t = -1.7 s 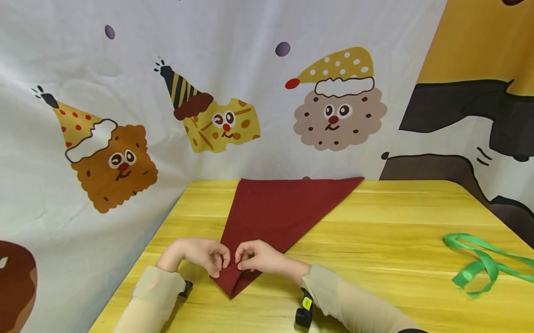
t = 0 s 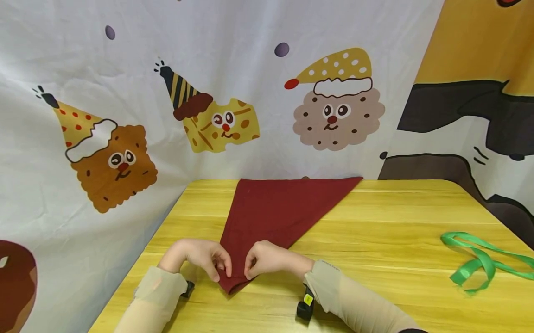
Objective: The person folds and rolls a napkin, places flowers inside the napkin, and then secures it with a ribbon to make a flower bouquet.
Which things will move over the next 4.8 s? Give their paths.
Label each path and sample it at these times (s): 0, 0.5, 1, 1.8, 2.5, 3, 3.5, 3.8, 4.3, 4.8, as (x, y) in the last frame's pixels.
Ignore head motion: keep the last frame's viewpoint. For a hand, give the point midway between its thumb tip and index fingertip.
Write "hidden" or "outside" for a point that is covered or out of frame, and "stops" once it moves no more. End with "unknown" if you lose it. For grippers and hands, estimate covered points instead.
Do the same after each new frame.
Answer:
left hand: (224, 280) (226, 274) (235, 262) (246, 254) (237, 244) (237, 248) stops
right hand: (249, 279) (249, 278) (251, 274) (254, 264) (255, 257) (259, 258) (260, 266) (256, 274) stops

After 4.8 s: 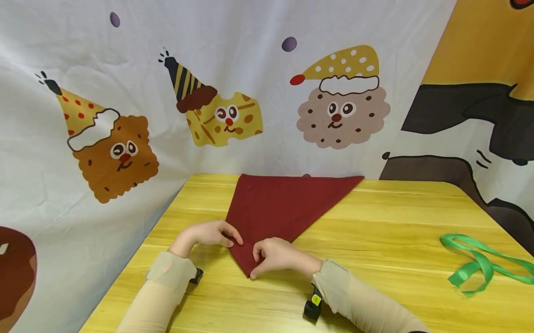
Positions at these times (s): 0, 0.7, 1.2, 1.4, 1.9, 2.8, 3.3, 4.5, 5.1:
left hand: (237, 245) (238, 245) (236, 245) (236, 245) (235, 245) (236, 247) (244, 238) (259, 228) (261, 223)
right hand: (256, 271) (257, 272) (256, 268) (256, 269) (257, 267) (255, 271) (259, 264) (274, 242) (276, 247)

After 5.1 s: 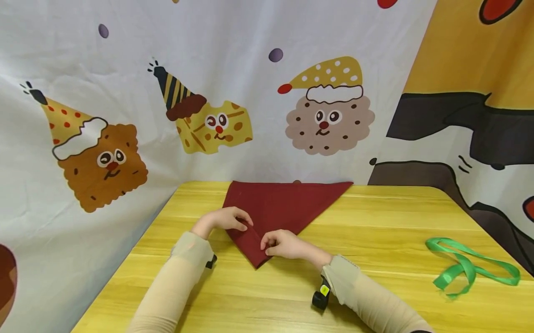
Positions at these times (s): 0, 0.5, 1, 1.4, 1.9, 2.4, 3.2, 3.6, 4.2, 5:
left hand: (250, 229) (246, 225) (248, 236) (249, 242) (251, 244) (246, 244) (245, 247) (249, 245) (250, 239) (262, 223)
right hand: (265, 253) (268, 257) (269, 256) (270, 255) (263, 257) (260, 265) (261, 264) (263, 257) (266, 249) (277, 236)

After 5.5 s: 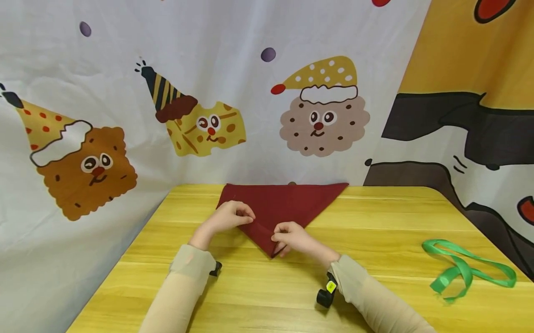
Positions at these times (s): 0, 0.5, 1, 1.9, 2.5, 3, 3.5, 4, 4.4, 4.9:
left hand: (254, 221) (260, 235) (265, 241) (266, 246) (266, 245) stops
right hand: (274, 241) (278, 241) (285, 243) (280, 243) (279, 240) (276, 248) (275, 253) (273, 256) (275, 250) (276, 246)

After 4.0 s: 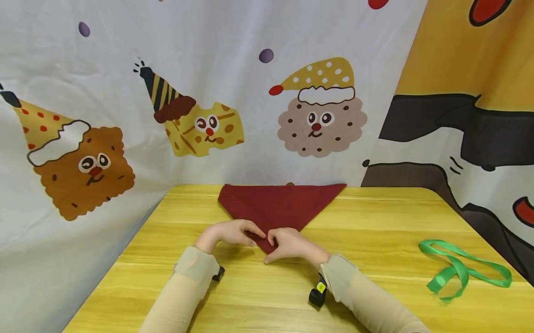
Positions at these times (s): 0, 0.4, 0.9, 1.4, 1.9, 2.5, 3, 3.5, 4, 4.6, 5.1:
dark red cloth napkin: (273, 209) (274, 209) (275, 209) (277, 208) (280, 206) (282, 205) stops
left hand: (261, 242) (263, 242) (263, 242) (267, 236) (274, 228) (282, 221) (287, 220) (290, 218) unknown
right hand: (271, 256) (273, 251) (274, 247) (277, 243) (283, 236) (290, 229) (296, 228) (300, 229) (299, 225) (294, 237) (296, 234)

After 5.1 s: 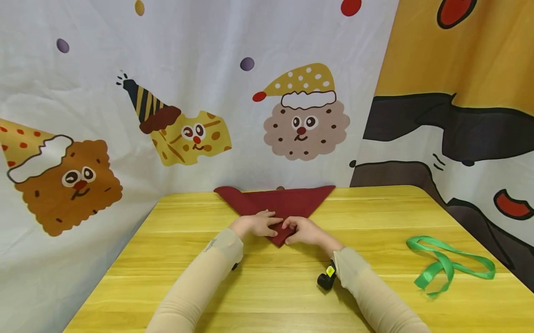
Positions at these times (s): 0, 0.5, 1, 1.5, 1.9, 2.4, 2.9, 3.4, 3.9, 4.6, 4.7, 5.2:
right hand: (285, 237) (290, 233) (289, 231) (290, 229) (276, 234) (276, 243) (284, 248) (287, 244) (286, 240) (287, 241) (287, 240) (291, 233)

